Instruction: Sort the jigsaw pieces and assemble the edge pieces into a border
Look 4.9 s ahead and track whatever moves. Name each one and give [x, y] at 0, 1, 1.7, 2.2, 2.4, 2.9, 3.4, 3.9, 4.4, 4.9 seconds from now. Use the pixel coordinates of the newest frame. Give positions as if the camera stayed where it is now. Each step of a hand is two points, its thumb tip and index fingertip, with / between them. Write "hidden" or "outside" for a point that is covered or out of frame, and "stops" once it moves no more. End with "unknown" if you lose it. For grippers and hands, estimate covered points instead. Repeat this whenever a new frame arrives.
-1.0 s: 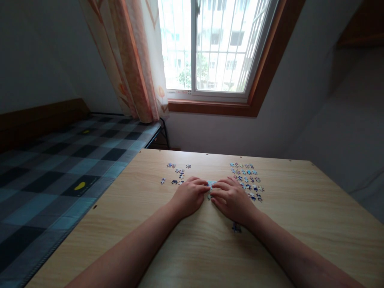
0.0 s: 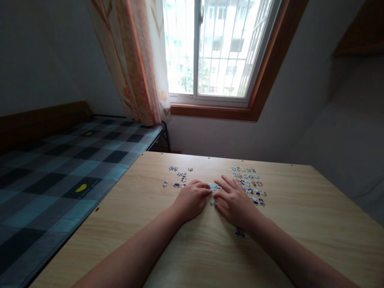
left hand: [204, 197]/[214, 195] [204, 197]/[216, 194] [204, 197]/[214, 195] [204, 197]/[215, 195] [204, 196]/[214, 193] [206, 195]/[216, 196] [208, 195]/[217, 195] [204, 194]/[211, 198] [167, 171]/[173, 169] [155, 171]/[161, 171]
right hand: [217, 203]/[214, 201] [217, 196]/[211, 191] [216, 197]/[213, 199] [225, 193]/[215, 189] [224, 195]/[216, 196] [224, 195]/[217, 196] [228, 192]/[223, 195] [230, 191]/[225, 195] [236, 187]/[229, 191] [234, 187]/[227, 193]

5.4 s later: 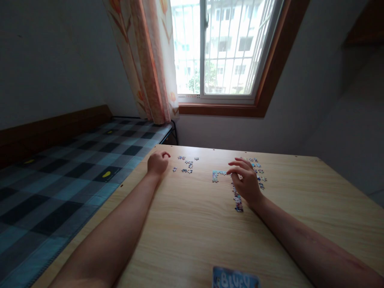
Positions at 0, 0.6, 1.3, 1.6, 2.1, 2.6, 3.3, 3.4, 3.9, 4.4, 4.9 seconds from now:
left hand: [166, 156]/[170, 158] [167, 157]/[170, 161] [177, 160]/[182, 160] [183, 163]/[187, 161] [183, 161]/[186, 159] [178, 158]/[182, 156] [170, 156]/[175, 154] [169, 155]/[173, 154] [172, 158]/[174, 155] [172, 158]/[175, 157] [201, 166]/[198, 158]

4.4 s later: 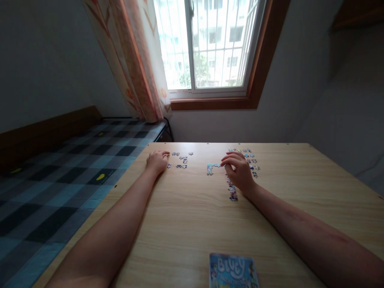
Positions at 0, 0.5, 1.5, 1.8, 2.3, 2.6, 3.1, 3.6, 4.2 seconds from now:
blue multicoloured jigsaw piece: [191, 154] [191, 154] [191, 154] [196, 180] [202, 176] [209, 166] [212, 168] [213, 169] [216, 161]
left hand: [166, 155]/[169, 154] [195, 161]/[192, 153] [191, 173]/[198, 172] [192, 180]/[196, 182] [202, 178]/[203, 176] [209, 168]/[207, 166] [211, 171]/[212, 168] [213, 171]/[214, 168] [207, 169]/[205, 171]
right hand: [226, 161]/[221, 167] [224, 162]/[219, 168] [223, 162]/[219, 169] [224, 162]/[220, 169] [224, 162]/[219, 169] [219, 167]/[215, 171] [215, 171]/[213, 174] [215, 172]/[214, 175] [219, 164]/[216, 165]

